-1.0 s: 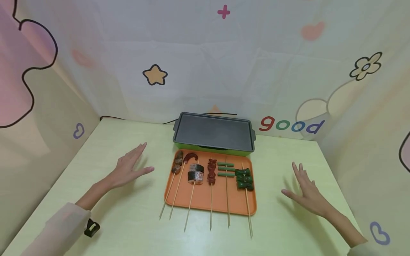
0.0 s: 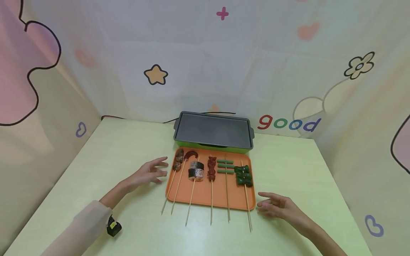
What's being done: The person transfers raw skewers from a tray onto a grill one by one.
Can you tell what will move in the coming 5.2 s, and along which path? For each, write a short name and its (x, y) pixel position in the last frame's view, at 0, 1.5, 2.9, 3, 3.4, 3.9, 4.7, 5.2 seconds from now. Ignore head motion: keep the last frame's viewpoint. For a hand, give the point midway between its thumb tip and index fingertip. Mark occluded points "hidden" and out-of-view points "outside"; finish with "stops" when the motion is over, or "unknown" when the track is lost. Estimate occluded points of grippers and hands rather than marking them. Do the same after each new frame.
green pepper skewer: (245, 181) (244, 181) (256, 177) (259, 174) (267, 158) (254, 136) (243, 137) (243, 136)
right hand: (260, 195) (248, 210) (259, 205) (261, 202) (263, 183) (252, 164) (243, 161) (247, 170)

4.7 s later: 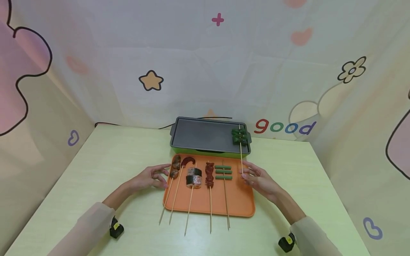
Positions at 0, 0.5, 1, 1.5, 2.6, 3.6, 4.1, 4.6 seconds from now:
green bean skewer: (224, 178) (224, 178) (224, 178) (224, 178) (226, 178) (218, 163) (222, 143) (225, 143)
right hand: (241, 165) (245, 175) (238, 201) (230, 211) (235, 215) (229, 204) (224, 180) (225, 171)

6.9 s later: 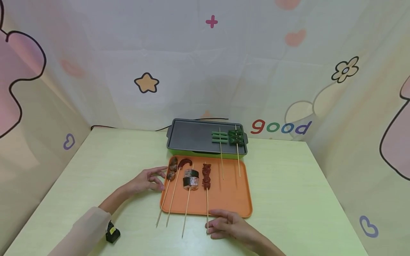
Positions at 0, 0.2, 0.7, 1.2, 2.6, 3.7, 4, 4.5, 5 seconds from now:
red meat skewer: (207, 183) (206, 183) (207, 182) (207, 183) (208, 178) (205, 142) (207, 138) stops
right hand: (212, 212) (212, 213) (213, 215) (213, 214) (219, 212) (206, 167) (207, 163) (209, 165) (227, 185)

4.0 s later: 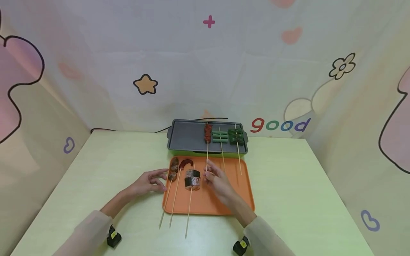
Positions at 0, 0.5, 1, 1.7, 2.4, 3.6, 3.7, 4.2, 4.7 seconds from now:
brown meat skewer: (172, 176) (172, 176) (172, 176) (172, 176) (173, 176) (158, 169) (152, 164) (152, 140) (171, 134)
left hand: (172, 176) (172, 176) (172, 176) (170, 191) (169, 203) (160, 198) (157, 193) (162, 170) (173, 165)
right hand: (208, 163) (210, 165) (228, 184) (249, 180) stops

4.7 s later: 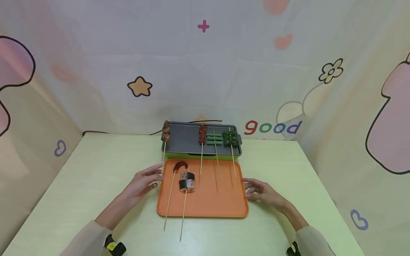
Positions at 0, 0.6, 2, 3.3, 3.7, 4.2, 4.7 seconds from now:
left hand: (168, 167) (171, 167) (171, 169) (181, 199) (178, 202) (179, 201) (175, 203)

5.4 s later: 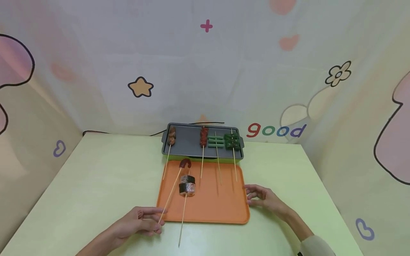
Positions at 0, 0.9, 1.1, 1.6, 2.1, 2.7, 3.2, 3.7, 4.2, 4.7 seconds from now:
curved red tentacle skewer: (181, 166) (180, 136) stops
black and silver fish skewer: (186, 189) (186, 189) (186, 189) (186, 189) (186, 189) (187, 188) (186, 184) (186, 179) (186, 163) (190, 145)
left hand: (168, 211) (184, 169) (184, 169) (181, 169) (182, 206) (188, 228) (185, 218) (181, 218) (184, 200) (192, 177)

